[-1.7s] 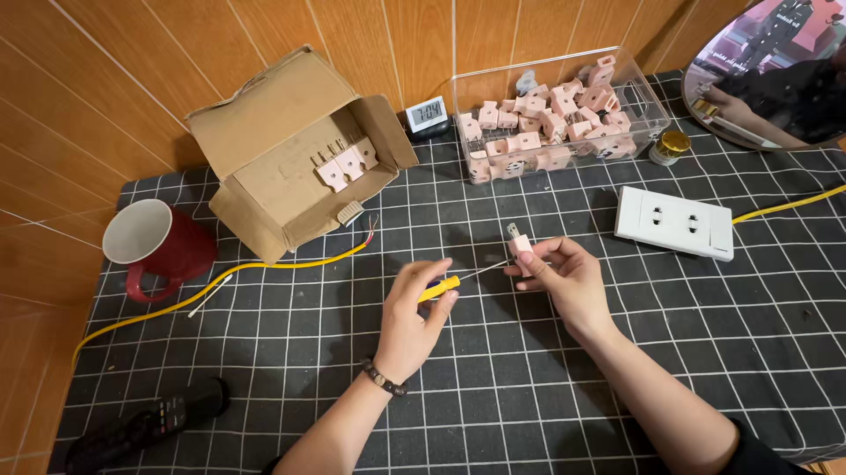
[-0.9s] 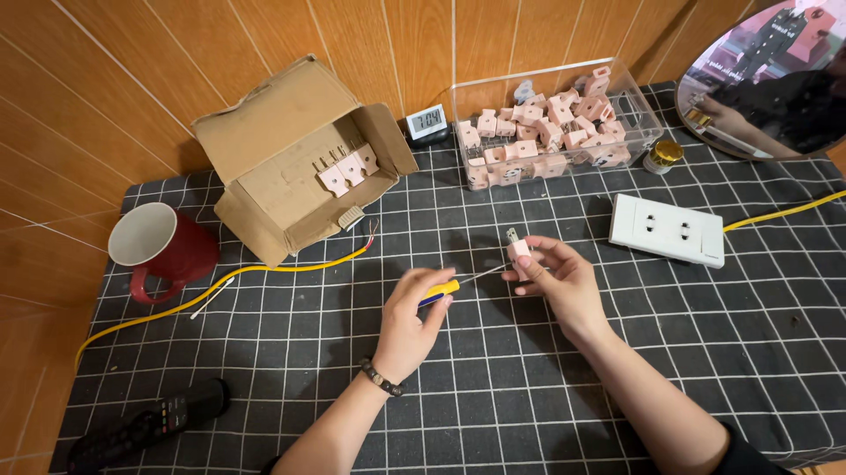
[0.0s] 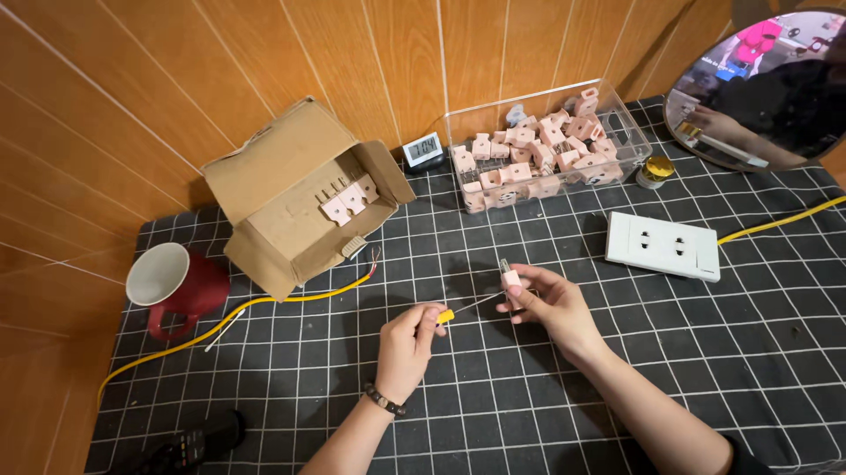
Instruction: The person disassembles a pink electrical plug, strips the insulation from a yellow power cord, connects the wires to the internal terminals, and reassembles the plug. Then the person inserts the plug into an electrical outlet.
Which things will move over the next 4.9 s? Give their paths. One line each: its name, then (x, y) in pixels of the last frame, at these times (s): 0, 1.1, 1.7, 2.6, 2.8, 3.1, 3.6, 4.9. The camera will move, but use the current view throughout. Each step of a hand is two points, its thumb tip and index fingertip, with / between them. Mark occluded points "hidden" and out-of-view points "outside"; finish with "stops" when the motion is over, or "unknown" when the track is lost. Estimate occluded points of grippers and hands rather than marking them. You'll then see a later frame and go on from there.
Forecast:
pink plug housing: (512, 285) (519, 286) (528, 279) (514, 286) (514, 287) (518, 288) (523, 281) (555, 272)
left hand: (433, 311)/(446, 310) (446, 318)/(450, 302) (443, 315)/(446, 302) (451, 318)/(453, 308) (449, 317)/(452, 308) (448, 316)/(448, 306) (444, 313)/(444, 305) (438, 311)/(441, 304)
right hand: (512, 290)/(506, 269) (515, 288)/(516, 267) (519, 288)/(526, 261) (511, 300)/(511, 266) (513, 302)/(512, 264) (523, 295)/(516, 266) (529, 290)/(523, 259) unknown

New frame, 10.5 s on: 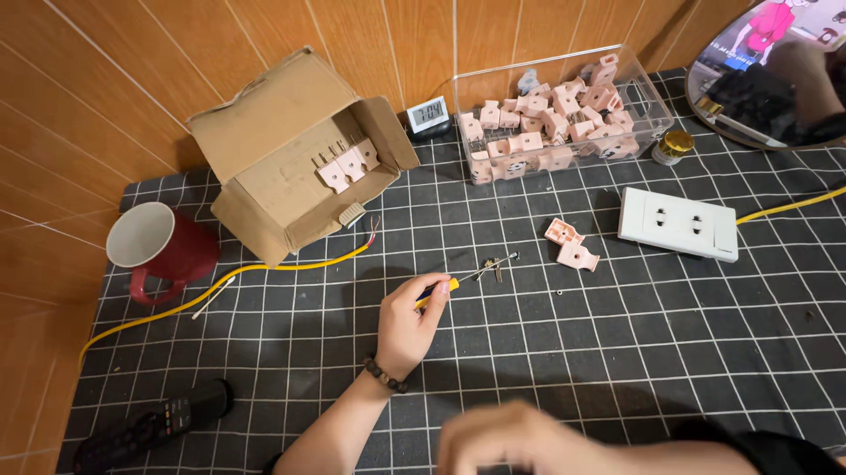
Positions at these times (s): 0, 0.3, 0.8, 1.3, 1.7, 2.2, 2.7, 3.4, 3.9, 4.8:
yellow and blue screwdriver: (452, 284) (439, 273) (438, 272) (442, 278) (441, 276) (445, 280) (443, 279) (453, 289) (440, 281) (443, 281)
metal plug prong: (497, 270) (497, 270) (494, 266) (509, 241) (513, 242) (513, 242) (512, 244) (504, 261) (520, 242) (516, 245)
left hand: (443, 287)/(448, 278) (431, 272)/(437, 267) (431, 273)/(436, 266) (442, 284)/(443, 270) (439, 281)/(440, 268) (431, 280)/(443, 269) (446, 282)/(441, 258) (441, 282)/(448, 274) (443, 286)/(442, 271) (442, 285)/(437, 260)
right hand: outside (523, 266)/(507, 257) (501, 269)/(491, 267) (518, 239)/(510, 228) (517, 242)/(508, 230) (518, 244)/(514, 235) (516, 247)/(511, 238) (500, 260)/(496, 250) (527, 237)/(522, 228) (520, 248)/(516, 241)

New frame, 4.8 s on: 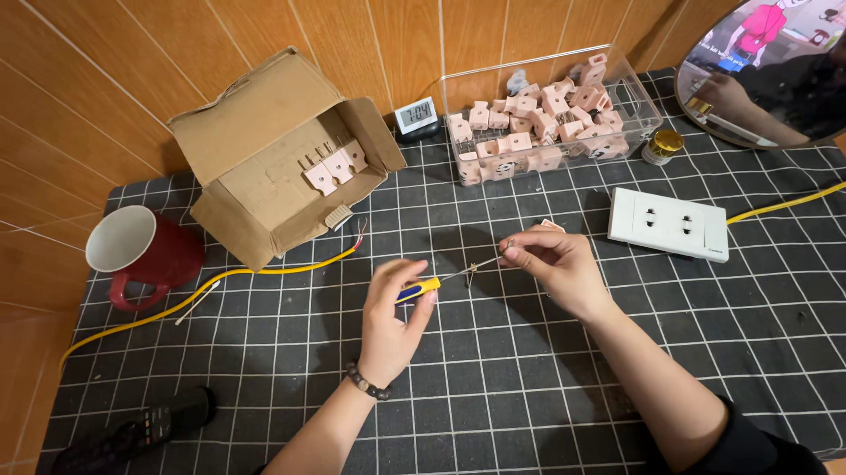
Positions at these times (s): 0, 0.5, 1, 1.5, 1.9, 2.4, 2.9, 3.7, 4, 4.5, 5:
metal plug prong: (504, 248) (500, 250) (499, 254) (497, 260) (496, 264) stops
metal plug prong: (471, 273) (471, 273) (471, 273) (471, 273) (487, 260) (508, 242) (510, 247) (504, 251) stops
left hand: (430, 289)/(424, 264) (422, 282)/(431, 277) (421, 286)/(433, 288) (404, 278)/(420, 280) (405, 280)/(421, 282) (417, 284)/(420, 270) (431, 293)/(432, 279) (430, 294)/(435, 281) (416, 283)/(429, 276) (436, 290)/(438, 270) (429, 290)/(433, 270)
right hand: (507, 251)/(503, 244) (505, 250)/(502, 243) (501, 256)/(495, 249) (496, 270)/(488, 261) (477, 279)/(471, 275) (516, 237)/(513, 232) (515, 242)/(511, 236) (505, 253)/(505, 245) stops

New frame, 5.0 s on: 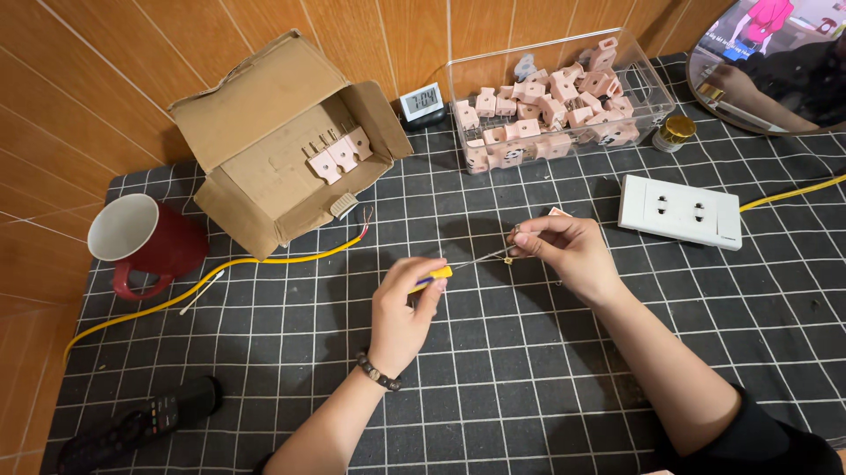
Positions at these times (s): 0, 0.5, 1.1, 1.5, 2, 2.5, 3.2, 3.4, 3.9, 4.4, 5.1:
yellow and blue screwdriver: (442, 272) (443, 274) (441, 274) (441, 271) (466, 308) stops
yellow power cord: (211, 274) (211, 274) (211, 274) (211, 274) (211, 274) (213, 284) (262, 311) (266, 309) (268, 307) (266, 310) (287, 312)
metal plug prong: (513, 237) (515, 234) (513, 234) (513, 235) (530, 220) (513, 232) (493, 266) (493, 268) (495, 268) (495, 266) (535, 216)
left hand: (439, 277)/(443, 258) (435, 272)/(443, 263) (444, 275)/(444, 259) (444, 276)/(440, 255) (471, 312)/(471, 302) (356, 260)/(360, 247) (455, 303)/(476, 288) (457, 304)/(477, 290) (450, 305)/(473, 292) (457, 308)/(479, 296) (467, 314)/(457, 299)
right hand: (518, 236)/(516, 229) (520, 234)/(518, 228) (517, 237)/(516, 228) (517, 236)/(516, 227) (528, 215)/(529, 213) (512, 233)/(511, 227) (496, 263)/(490, 256) (495, 267)/(487, 257) (495, 271)/(489, 262) (499, 266)/(493, 258) (539, 210)/(530, 207)

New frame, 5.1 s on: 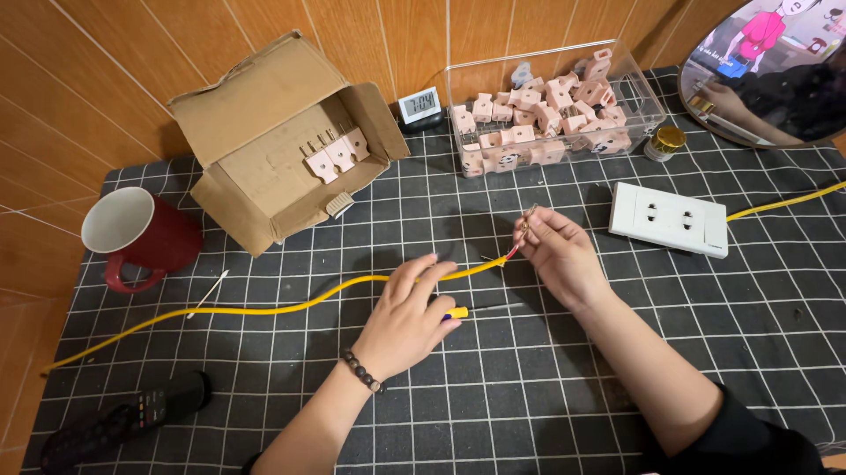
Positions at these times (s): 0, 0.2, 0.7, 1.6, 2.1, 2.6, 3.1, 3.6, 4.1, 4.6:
yellow and blue screwdriver: (459, 313) (452, 300) (428, 278) (429, 272) (431, 277) (430, 276) (431, 278) (409, 268) (402, 274) (402, 274)
metal plug prong: (489, 259) (489, 259) (489, 259) (489, 259) (489, 259) (489, 259) (489, 259) (489, 259) (497, 249) (504, 240)
metal plug prong: (527, 223) (518, 233) (501, 243) (499, 246) (499, 247) (497, 248) (499, 249) (500, 245) (485, 225) (484, 227)
left hand: (457, 318)/(448, 303) (450, 307)/(453, 290) (419, 279)/(423, 272) (422, 282)/(438, 279) (420, 276)/(428, 267) (430, 283)/(435, 270) (427, 282)/(432, 269) (434, 281)/(431, 270) (448, 299)/(454, 294) (449, 301)/(456, 295)
right hand: (531, 217)/(523, 213) (520, 224)/(515, 220) (505, 239)/(503, 234) (499, 246)/(496, 239) (498, 245)/(495, 239) (497, 248)/(494, 241) (497, 247)/(496, 243) (502, 243)/(498, 240) (493, 258)/(493, 243) (503, 245)/(502, 239)

